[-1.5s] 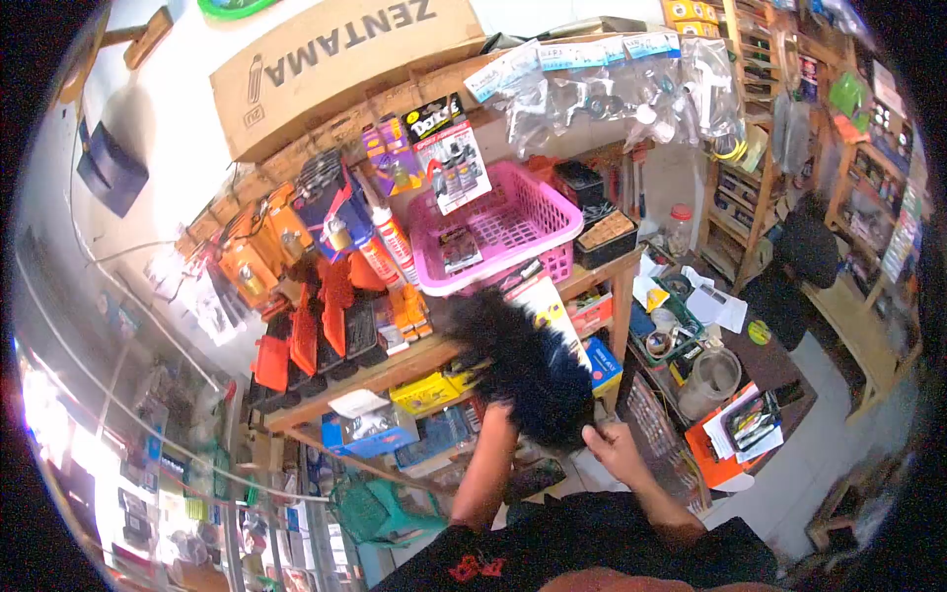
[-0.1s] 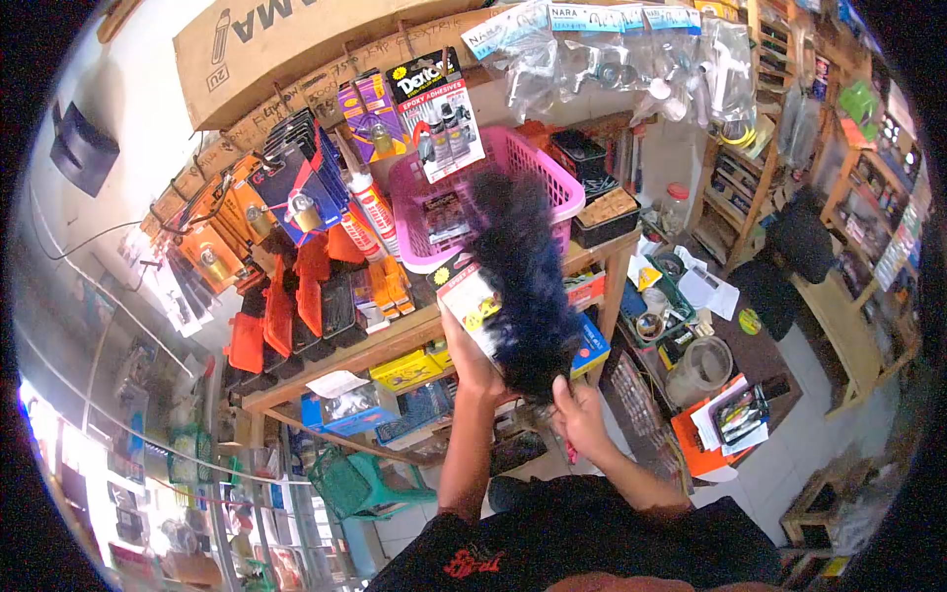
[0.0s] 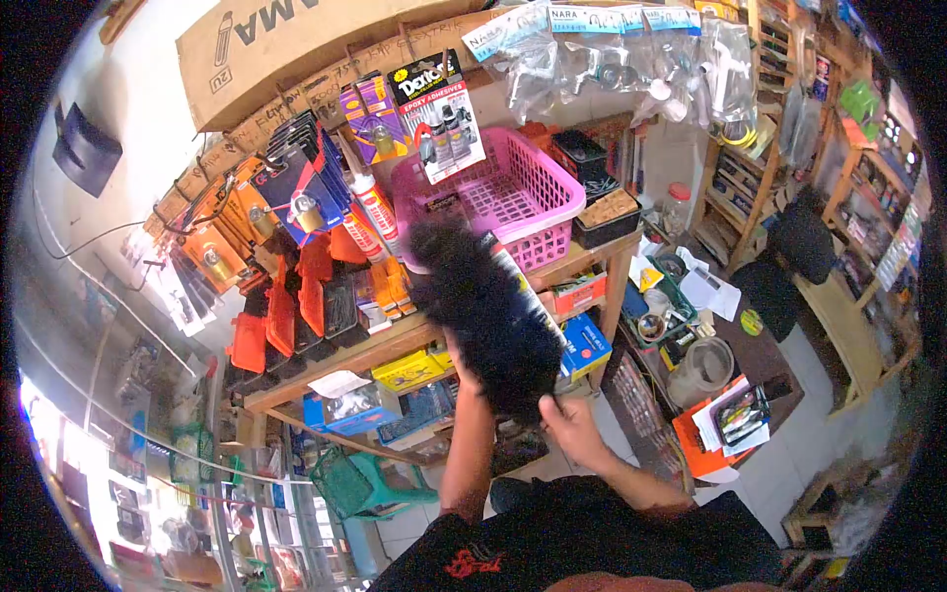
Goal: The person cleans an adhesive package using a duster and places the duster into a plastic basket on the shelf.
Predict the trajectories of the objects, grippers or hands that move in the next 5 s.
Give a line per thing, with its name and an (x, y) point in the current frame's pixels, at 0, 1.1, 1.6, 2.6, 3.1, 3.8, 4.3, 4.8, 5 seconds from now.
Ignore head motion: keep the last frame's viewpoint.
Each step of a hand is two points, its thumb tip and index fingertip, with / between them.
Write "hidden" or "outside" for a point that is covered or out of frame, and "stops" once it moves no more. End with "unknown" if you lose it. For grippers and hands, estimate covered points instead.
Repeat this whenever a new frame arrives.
black and blue feather duster with pink handle: (496, 333) (527, 318) (573, 208) (504, 384) (525, 398) (562, 370) (558, 207) (500, 186) (456, 175)
Dextone epoxy adhesive package: (518, 296) (471, 368) (527, 452) (496, 430) (504, 448) (539, 429) (527, 420) (446, 411) (426, 389)
left hand: (453, 297)/(486, 273) (419, 335)/(469, 312) (496, 422)/(541, 419) (482, 413)/(477, 395) (496, 424)/(493, 404) (539, 423)/(521, 405) (525, 416)/(512, 399) (452, 408)/(439, 390) (431, 392)/(423, 376)
right hand: (547, 399)/(556, 422) (586, 374)/(595, 396) (619, 284)/(619, 285) (587, 416)/(598, 419) (589, 431)/(599, 435) (623, 422)/(629, 434) (592, 245)/(579, 226) (536, 164)/(543, 147) (492, 289)/(488, 256)

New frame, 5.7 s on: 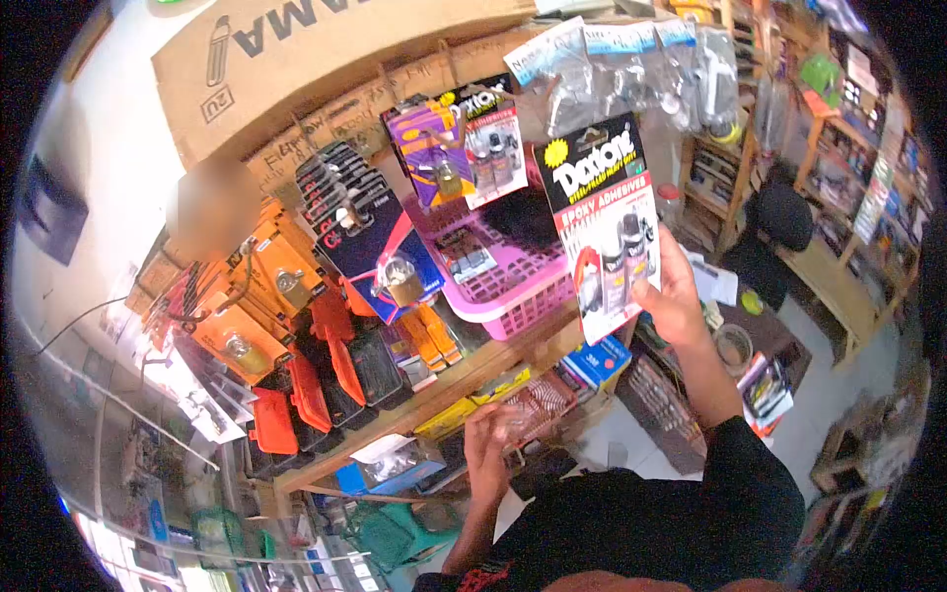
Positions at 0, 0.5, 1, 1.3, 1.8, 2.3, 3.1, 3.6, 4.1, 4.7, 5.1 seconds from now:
Dextone epoxy adhesive package: (604, 229) (550, 190) (508, 168) (495, 156) stops
Dextone epoxy adhesive package: (466, 253) (466, 253) (466, 253) (466, 253) hidden hidden (464, 247) (463, 245) (461, 241) (475, 341) (496, 432)
left hand: (503, 428)/(495, 405) (489, 432)/(487, 421) (507, 425)/(510, 416) (503, 441)/(506, 434) (503, 459)/(507, 452) (479, 486)/(482, 478) (458, 508)/(458, 500) (463, 503)/(461, 495) (504, 468)/(506, 460) (499, 456)/(501, 445) (466, 439)/(499, 407)
right hand: (634, 280)/(631, 224) (585, 226)/(576, 185) (536, 193)/(527, 187) (518, 177)/(512, 177) (489, 241)/(483, 247) (454, 280)/(466, 267) (458, 284)/(466, 277) (471, 272)/(479, 258) (494, 268)/(501, 243) (526, 367)/(509, 358) (552, 462)/(554, 453)

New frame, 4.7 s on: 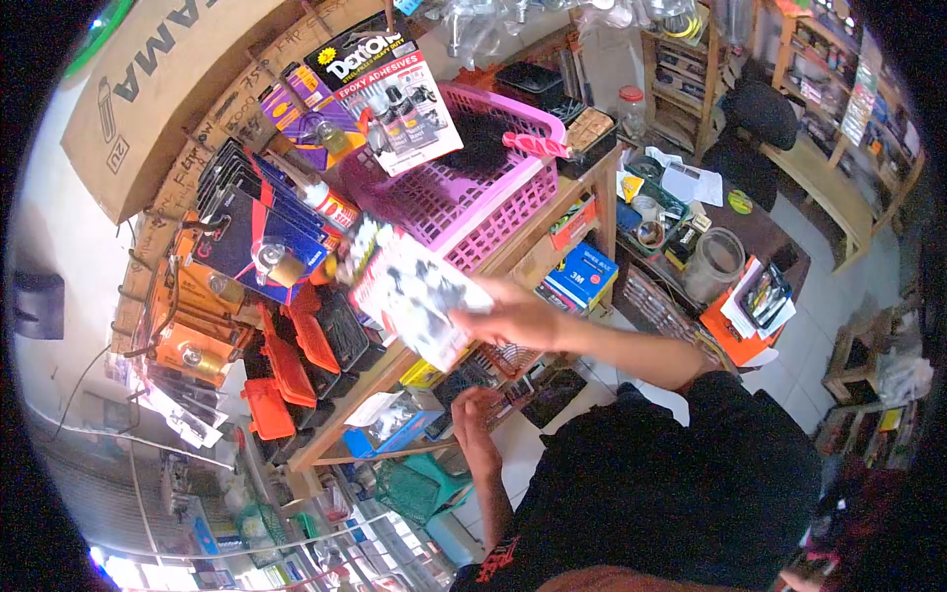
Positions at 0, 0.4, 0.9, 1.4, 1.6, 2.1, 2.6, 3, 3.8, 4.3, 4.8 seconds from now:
black and blue feather duster with pink handle: (481, 145) (481, 145) (483, 148) (485, 120) (495, 114) (511, 94) (568, 183) (599, 264) (599, 336) (570, 363) (586, 362)
Dextone epoxy adhesive package: (411, 292) (461, 379) (489, 382) (496, 373) (505, 355) (515, 328) (517, 318) (510, 295) (572, 391) (551, 419) (552, 420)
left hand: (472, 402)/(475, 389) (426, 394)/(458, 353) (461, 393)/(494, 362) (472, 382)/(493, 355) (484, 366)/(509, 343) (500, 335)/(523, 313) (499, 323)/(525, 305) (486, 296)/(508, 283) (521, 347)/(548, 350) (500, 387)/(519, 384) (506, 394)/(524, 391)
right hand: (455, 315)/(442, 306) (516, 407)/(524, 394) (524, 131)/(533, 108) (551, 146)/(546, 125) (555, 152)/(549, 126) (573, 145)/(566, 119) (631, 279)/(627, 260) (656, 330)/(662, 342) (673, 376)/(682, 386) (651, 382)/(658, 382) (662, 377)/(668, 375)

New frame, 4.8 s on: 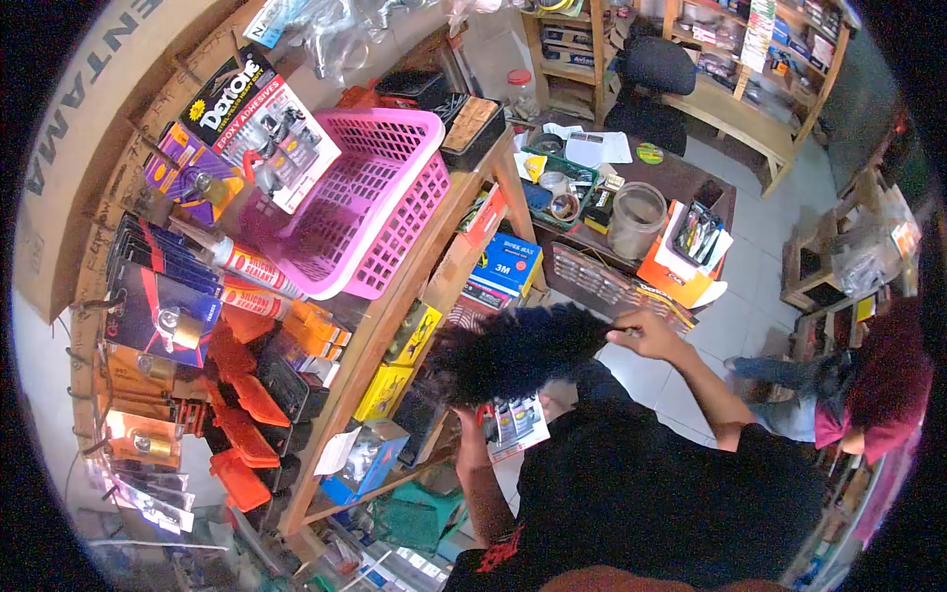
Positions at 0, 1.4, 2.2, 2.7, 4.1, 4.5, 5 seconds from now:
black and blue feather duster with pink handle: (530, 348) (503, 337) (473, 371) (466, 425) (450, 410) (454, 394) (459, 417)
Dextone epoxy adhesive package: (511, 414) (489, 419) (445, 430) (343, 434) (320, 456) (344, 412) (370, 387)
left hand: (456, 402)/(475, 394) (428, 428)/(512, 392) (386, 443)/(404, 419) (337, 465)/(348, 414) (301, 490)/(297, 436) (340, 457)/(341, 419) (387, 429)/(411, 382)
right hand: (610, 340)/(617, 337) (583, 320)/(598, 316) (559, 357)/(569, 352) (551, 423)/(561, 423) (536, 420)/(560, 417) (542, 414)/(556, 413) (543, 428)/(564, 429)

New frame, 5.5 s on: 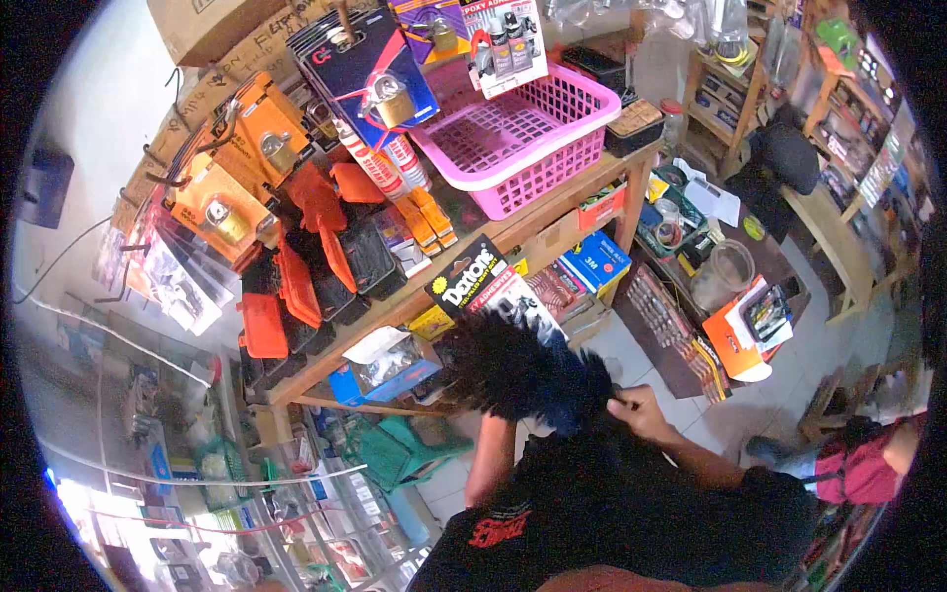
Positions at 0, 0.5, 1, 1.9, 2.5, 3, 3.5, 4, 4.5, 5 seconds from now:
black and blue feather duster with pink handle: (533, 377) (550, 338) (579, 301) (588, 277) (564, 330) (534, 362) (522, 357) (537, 357) (622, 264) (530, 117)
Dextone epoxy adhesive package: (497, 299) (500, 281) (524, 344) (511, 345) (532, 380) (509, 298) (498, 293) (510, 290) (524, 325) (484, 365)
left hand: (491, 331)/(501, 307) (480, 333)/(502, 312) (481, 331)/(512, 309) (466, 337)/(531, 321) (514, 352)/(530, 342) (470, 352)/(506, 315) (462, 348)/(495, 306) (479, 343)/(509, 311) (476, 333)/(516, 300) (437, 377)/(474, 335)
right hand: (611, 399)/(625, 411) (621, 381)/(636, 393) (639, 360)/(652, 369) (649, 335)/(661, 350) (636, 377)/(653, 391) (609, 394)/(618, 406) (597, 394)/(606, 403) (607, 400)/(615, 414) (675, 349)/(678, 369) (584, 105)/(593, 101)

